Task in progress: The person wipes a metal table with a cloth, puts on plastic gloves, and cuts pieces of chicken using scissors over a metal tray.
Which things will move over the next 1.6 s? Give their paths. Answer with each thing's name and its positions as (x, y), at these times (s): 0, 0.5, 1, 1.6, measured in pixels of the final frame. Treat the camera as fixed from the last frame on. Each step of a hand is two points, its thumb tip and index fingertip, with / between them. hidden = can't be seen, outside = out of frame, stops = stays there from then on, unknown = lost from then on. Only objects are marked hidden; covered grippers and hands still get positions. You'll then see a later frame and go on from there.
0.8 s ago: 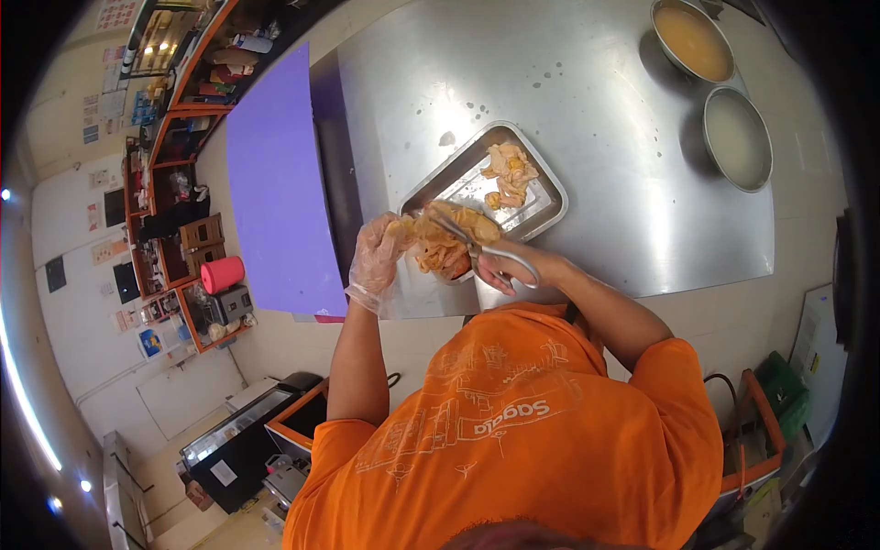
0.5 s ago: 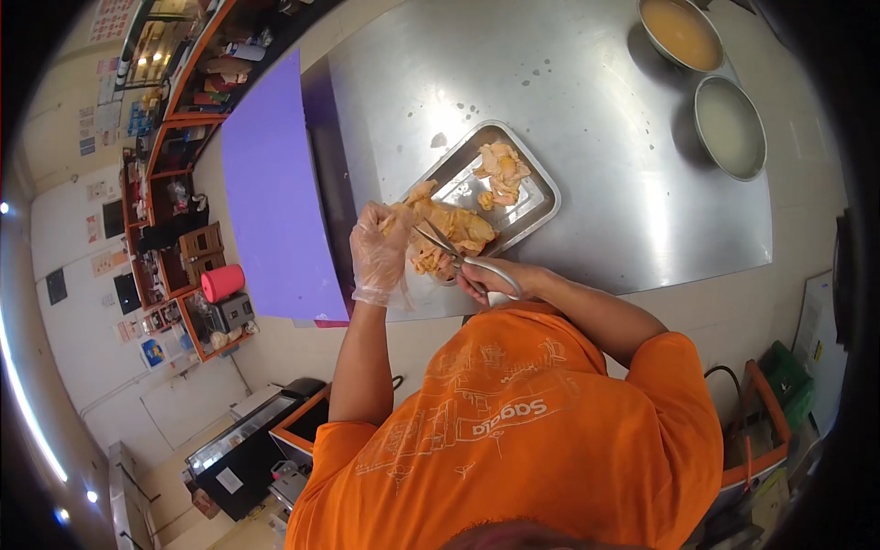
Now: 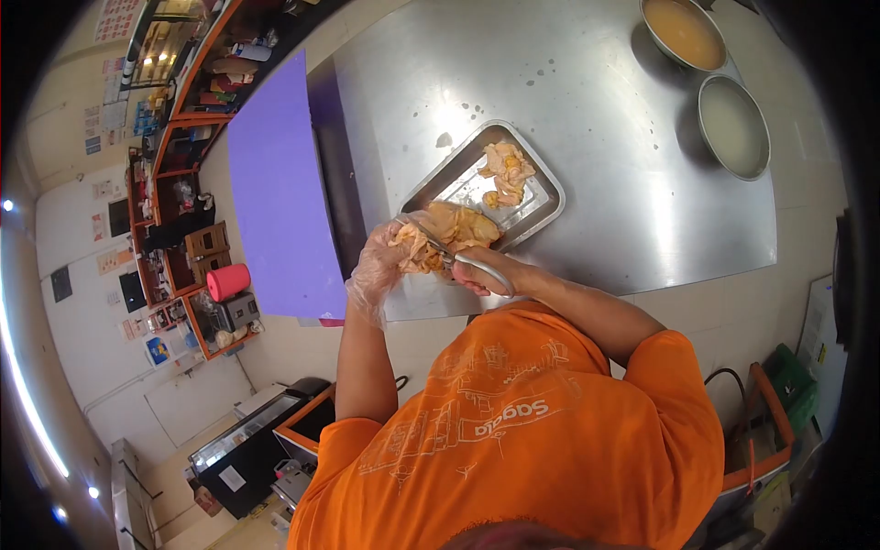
metal kitchen scissors: (452, 257) (447, 252) (464, 220) (550, 216)
large raw chicken piece: (447, 234) (448, 234) (445, 241) (463, 246)
small chicken skin scrap: (406, 238) (410, 237) (426, 240) (477, 194)
left hand: (418, 237)/(427, 219) (425, 236)/(432, 230) (423, 247)/(437, 240) (461, 204)/(448, 173)
right hand: (451, 265)/(471, 284) (447, 262)/(465, 280) (465, 233)/(483, 263) (553, 211)/(554, 250)

